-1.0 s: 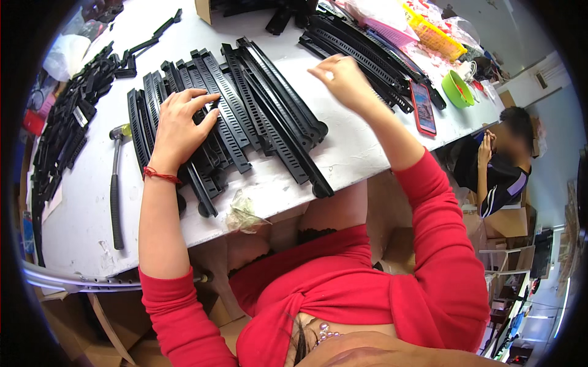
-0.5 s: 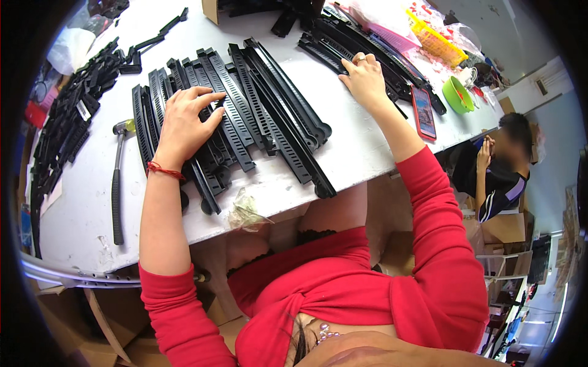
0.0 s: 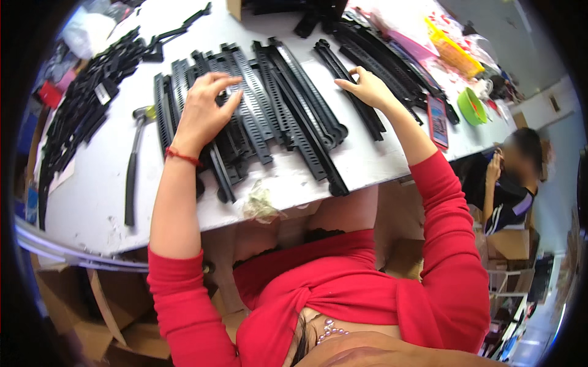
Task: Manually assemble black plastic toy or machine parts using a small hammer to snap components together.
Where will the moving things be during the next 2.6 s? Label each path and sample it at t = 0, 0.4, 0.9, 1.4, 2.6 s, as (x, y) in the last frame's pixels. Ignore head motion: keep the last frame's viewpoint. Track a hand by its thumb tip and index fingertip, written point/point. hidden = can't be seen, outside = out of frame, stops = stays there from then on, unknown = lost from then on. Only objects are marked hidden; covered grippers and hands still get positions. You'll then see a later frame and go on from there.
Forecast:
bundle of black slotted rails: (250, 112) (240, 111) (233, 108) (239, 102) (254, 18)
small bunch of black slotted rails: (354, 89) (313, 86) hidden hidden hidden
left hand: (233, 91)/(233, 78) (163, 112)/(154, 124) (206, 79)/(205, 87) (231, 46)/(233, 52) (281, 73)/(253, 25)
right hand: (335, 82)/(351, 75) (301, 63)/(293, 75) (240, 67)/(232, 79) (231, 75)/(232, 54) (275, 99)/(255, 32)

